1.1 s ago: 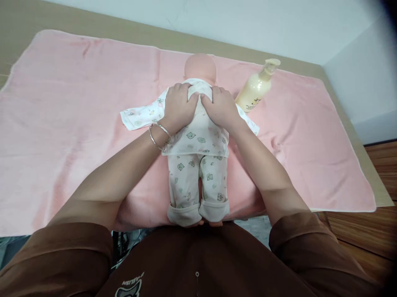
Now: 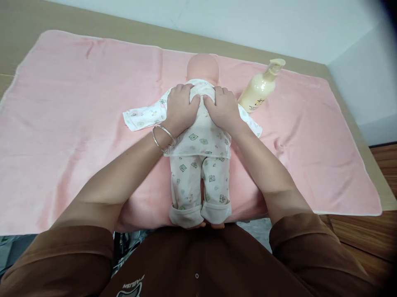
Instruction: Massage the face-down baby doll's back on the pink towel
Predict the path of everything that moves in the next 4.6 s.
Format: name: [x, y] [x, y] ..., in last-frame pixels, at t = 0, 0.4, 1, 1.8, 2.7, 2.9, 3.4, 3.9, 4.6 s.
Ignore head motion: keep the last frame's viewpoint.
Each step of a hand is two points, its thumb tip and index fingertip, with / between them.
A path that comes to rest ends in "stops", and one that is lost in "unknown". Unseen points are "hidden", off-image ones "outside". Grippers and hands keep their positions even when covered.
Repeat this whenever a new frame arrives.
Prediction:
left hand: [198, 95]/[197, 89] [193, 92]/[198, 96] [193, 94]/[198, 98] [203, 107]/[207, 95] [198, 96]/[200, 98] [200, 104]/[203, 95] [196, 95]/[195, 92] stops
right hand: [204, 94]/[212, 95] [201, 105]/[207, 94] [199, 105]/[203, 90] [212, 92]/[214, 90] [208, 101]/[207, 95] [210, 93]/[213, 93] [204, 92]/[212, 93] [214, 91]/[213, 72] [204, 102]/[203, 80]

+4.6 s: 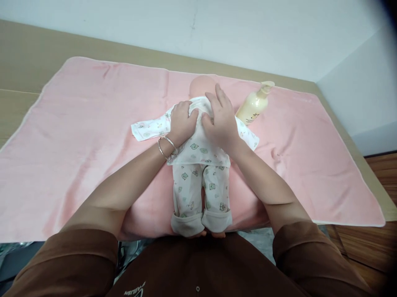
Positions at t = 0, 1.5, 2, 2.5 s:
right hand: [204, 116]/[203, 97] [233, 82]/[242, 60] [253, 69]/[241, 84] [278, 80]/[267, 35]

